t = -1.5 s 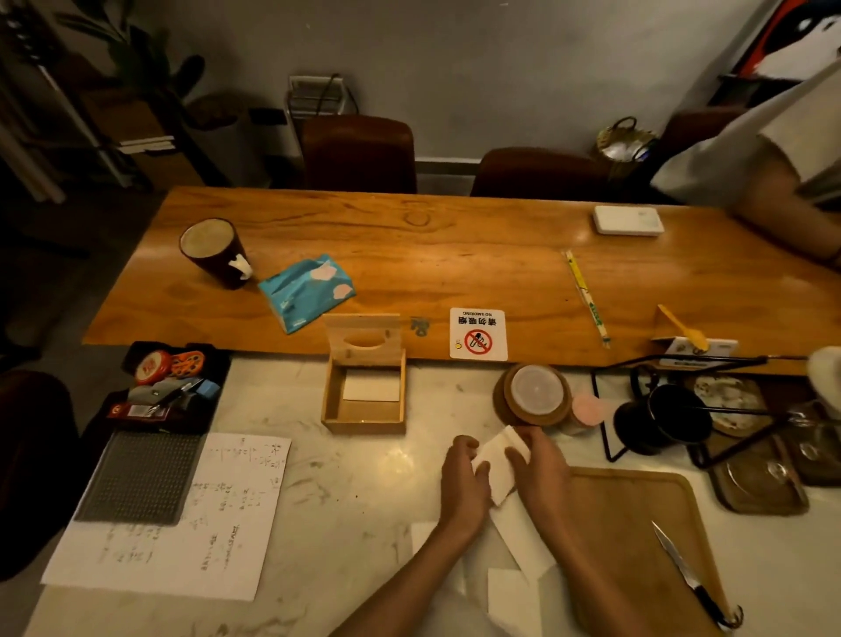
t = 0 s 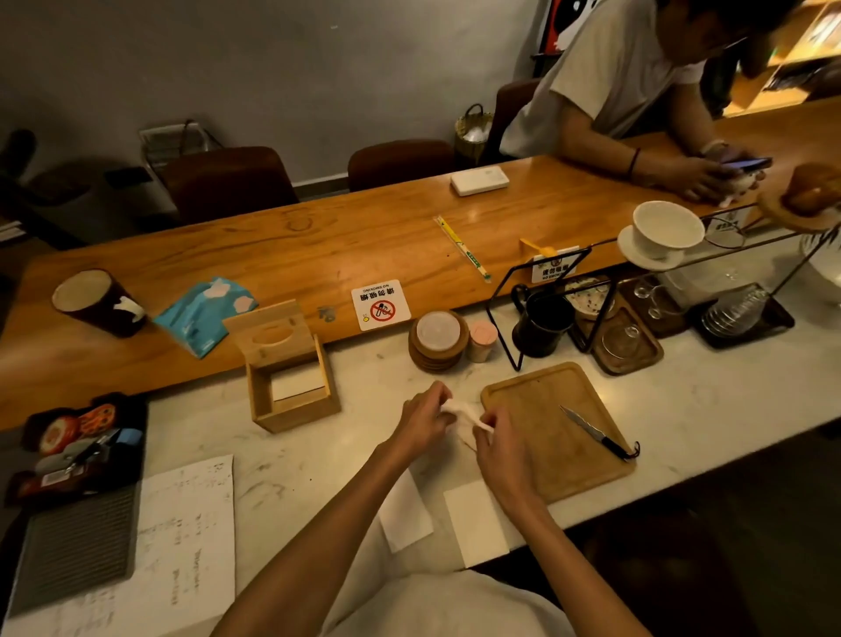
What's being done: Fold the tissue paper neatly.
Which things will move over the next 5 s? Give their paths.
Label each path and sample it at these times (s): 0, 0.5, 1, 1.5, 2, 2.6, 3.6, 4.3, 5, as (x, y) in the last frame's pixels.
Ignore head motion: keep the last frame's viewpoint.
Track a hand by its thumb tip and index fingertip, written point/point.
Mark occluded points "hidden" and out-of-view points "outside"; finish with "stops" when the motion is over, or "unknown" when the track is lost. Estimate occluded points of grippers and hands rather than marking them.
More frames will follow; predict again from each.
thin stack of folded white tissues: (465, 416) (483, 527) (466, 516) (395, 510) (395, 454) (402, 454) (407, 447) (407, 447) (383, 438)
left hand: (456, 417)/(454, 402) (467, 501)/(472, 481) (448, 494)/(458, 472) (386, 504)/(386, 460) (378, 466)/(375, 446) (391, 457)/(377, 422) (392, 466)/(395, 446) (392, 460)/(392, 443) (312, 442)/(321, 434)
right hand: (479, 429)/(482, 419) (485, 534)/(501, 521) (473, 522)/(481, 507) (394, 518)/(404, 461) (410, 452)/(413, 417) (400, 446)/(428, 392) (427, 444)/(409, 420) (417, 453)/(418, 408) (381, 451)/(371, 439)

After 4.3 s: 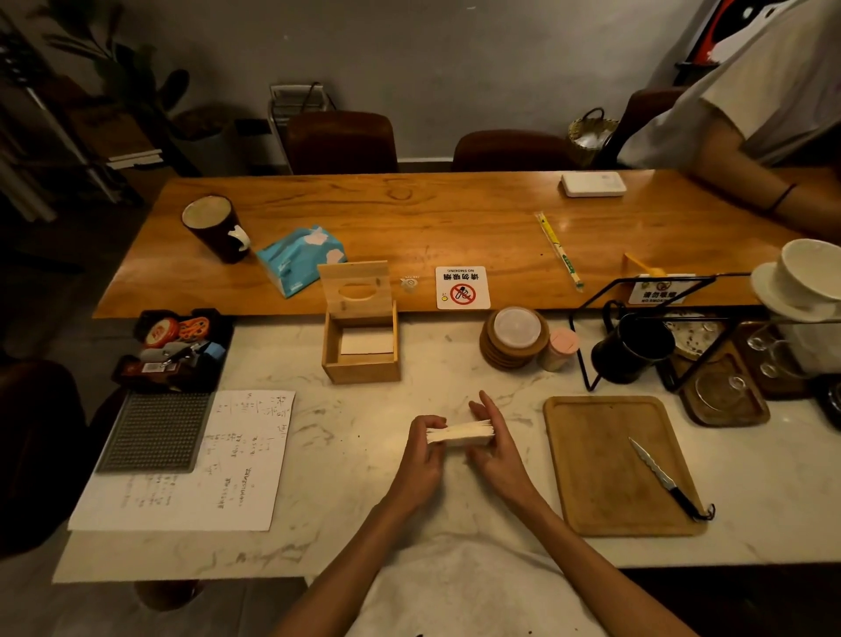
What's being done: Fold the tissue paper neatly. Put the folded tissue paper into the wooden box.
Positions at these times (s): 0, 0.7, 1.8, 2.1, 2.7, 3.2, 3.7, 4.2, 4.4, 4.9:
wooden tissue box with hinged lid: (361, 339) (361, 339) (367, 330) (370, 331) (370, 334) (367, 334) (366, 331) (369, 337) (369, 341) (349, 357)
thin stack of folded white tissues: (460, 432) (441, 416) (353, 351) (356, 355) (354, 360) (349, 356) (345, 352) (369, 350) (369, 354) (343, 371)
left hand: (441, 441)/(445, 424) (372, 400)/(381, 395) (330, 357)/(331, 337) (334, 360)/(332, 339) (334, 359)/(331, 338) (332, 357)/(330, 338) (328, 357)/(321, 335) (342, 348)/(345, 343) (343, 351)/(343, 346) (324, 341)/(312, 327)
right hand: (468, 441)/(478, 398) (436, 428)/(427, 414) (360, 354)/(362, 341) (361, 357)/(363, 346) (354, 363)/(348, 333) (347, 363)/(347, 336) (345, 358)/(348, 334) (391, 341)/(394, 336) (393, 344)/(395, 337) (371, 358)/(374, 348)

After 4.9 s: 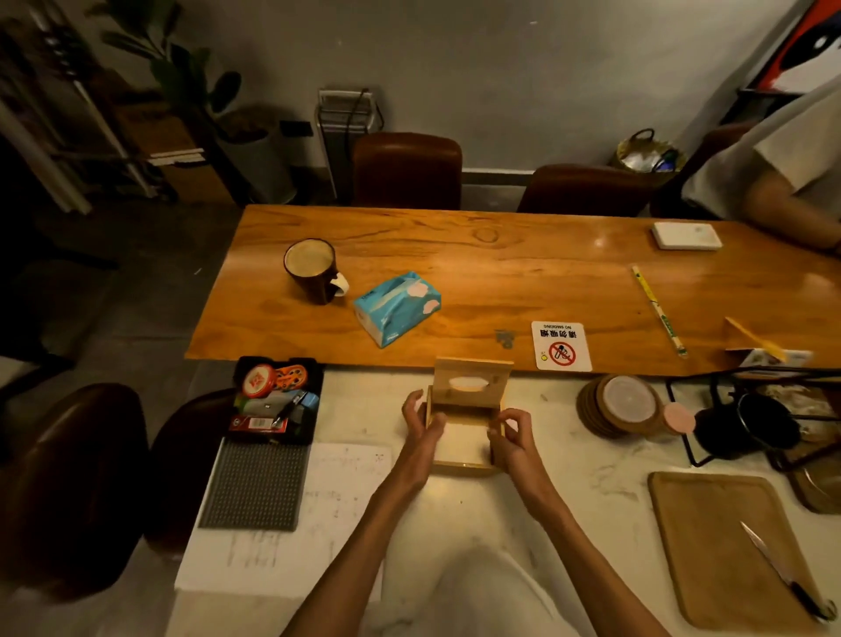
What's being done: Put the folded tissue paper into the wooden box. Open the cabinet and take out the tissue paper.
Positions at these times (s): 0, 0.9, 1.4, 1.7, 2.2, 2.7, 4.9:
wooden tissue box with hinged lid: (465, 427) (496, 570) (506, 569) (503, 577) stops
thin stack of folded white tissues: (463, 444) (501, 614) (472, 589) (498, 593) stops
white cabinet door with metal handle: hidden hidden (377, 602) (377, 602) (377, 602) (377, 602) outside
left hand: (444, 412)/(424, 390) (479, 619)/(463, 546) (480, 633)/(470, 573) (449, 634)/(439, 585) outside/(443, 597) outside/(443, 624) outside
right hand: (490, 431)/(492, 419) (530, 616)/(517, 579) (483, 603)/(477, 572) (568, 628)/(565, 583) outside/(562, 602) outside/(575, 628) unknown

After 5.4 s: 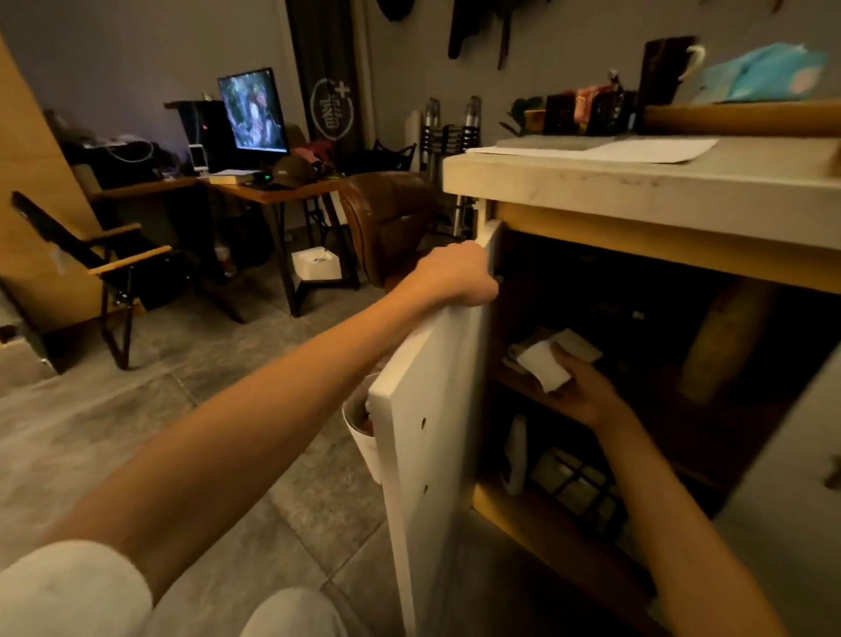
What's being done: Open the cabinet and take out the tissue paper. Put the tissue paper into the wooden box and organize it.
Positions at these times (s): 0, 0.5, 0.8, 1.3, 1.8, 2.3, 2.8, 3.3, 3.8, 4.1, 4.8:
white cabinet door with metal handle: (440, 440) (479, 434) (557, 410) (564, 375) (570, 382) (570, 382) (570, 382) hidden hidden hidden hidden
thick stack of white tissues: (557, 359) (696, 440) outside outside outside hidden outside outside outside outside outside
left hand: (488, 281)/(471, 265) (495, 374)/(504, 352) (729, 390)/(622, 327) (774, 369)/(689, 310) (766, 255)/(716, 239) unknown
right hand: (554, 350)/(538, 353) (675, 441)/(679, 399) outside outside outside unknown

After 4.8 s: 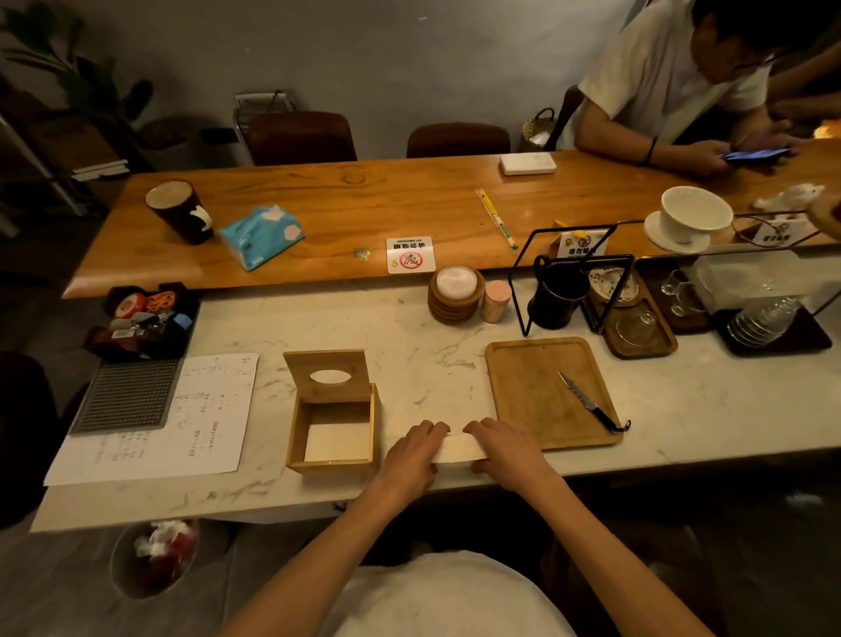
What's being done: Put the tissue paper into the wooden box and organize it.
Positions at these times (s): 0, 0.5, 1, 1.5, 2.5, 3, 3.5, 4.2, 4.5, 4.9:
thick stack of white tissues: (457, 449) (451, 445) (469, 430) (292, 415) (265, 438) (266, 438) (258, 436) (290, 430) (297, 430) (287, 424)
left hand: (434, 463)/(448, 428) (438, 458)/(442, 428) (302, 424)/(298, 402) (294, 424)/(305, 404) (297, 423)/(309, 403) (296, 424)/(309, 404) (296, 424)/(304, 413) (312, 456)/(321, 430) (313, 457)/(320, 433) (308, 454)/(321, 418)
right hand: (477, 462)/(467, 428) (463, 458)/(450, 411) (470, 426)/(464, 417) (350, 421)/(345, 384) (329, 436)/(317, 419) (322, 443)/(310, 415) (318, 445)/(308, 422) (356, 458)/(365, 428) (364, 460)/(372, 430) (360, 424)/(362, 418)

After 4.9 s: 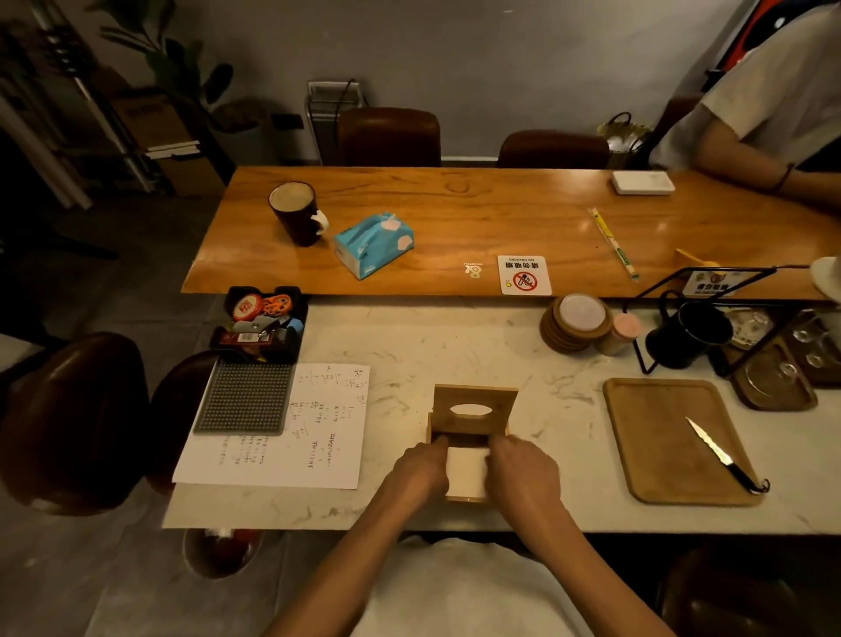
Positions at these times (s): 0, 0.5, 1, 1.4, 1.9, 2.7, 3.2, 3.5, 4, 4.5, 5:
wooden tissue box with hinged lid: (469, 456) (469, 456) (464, 455) (467, 458) (469, 436) (463, 432) stops
thick stack of white tissues: (467, 472) (455, 476) (447, 476) (467, 461) (467, 461) hidden hidden hidden hidden hidden hidden
left hand: (434, 482)/(440, 442) (435, 491)/(441, 436) (434, 470)/(436, 436) (426, 386)/(459, 397) (444, 400)/(457, 384) (439, 451)/(428, 398) (442, 447)/(429, 398) (439, 445)/(427, 397) (452, 439)/(432, 398) (447, 440)/(430, 398) (443, 441)/(430, 399)
right hand: (496, 460)/(493, 452) (449, 473)/(446, 454) (473, 464)/(448, 444) (547, 393)/(501, 397) (512, 395)/(493, 397) (465, 429)/(464, 438) (463, 422)/(467, 444) (476, 423)/(474, 428) (456, 415)/(463, 419) stops

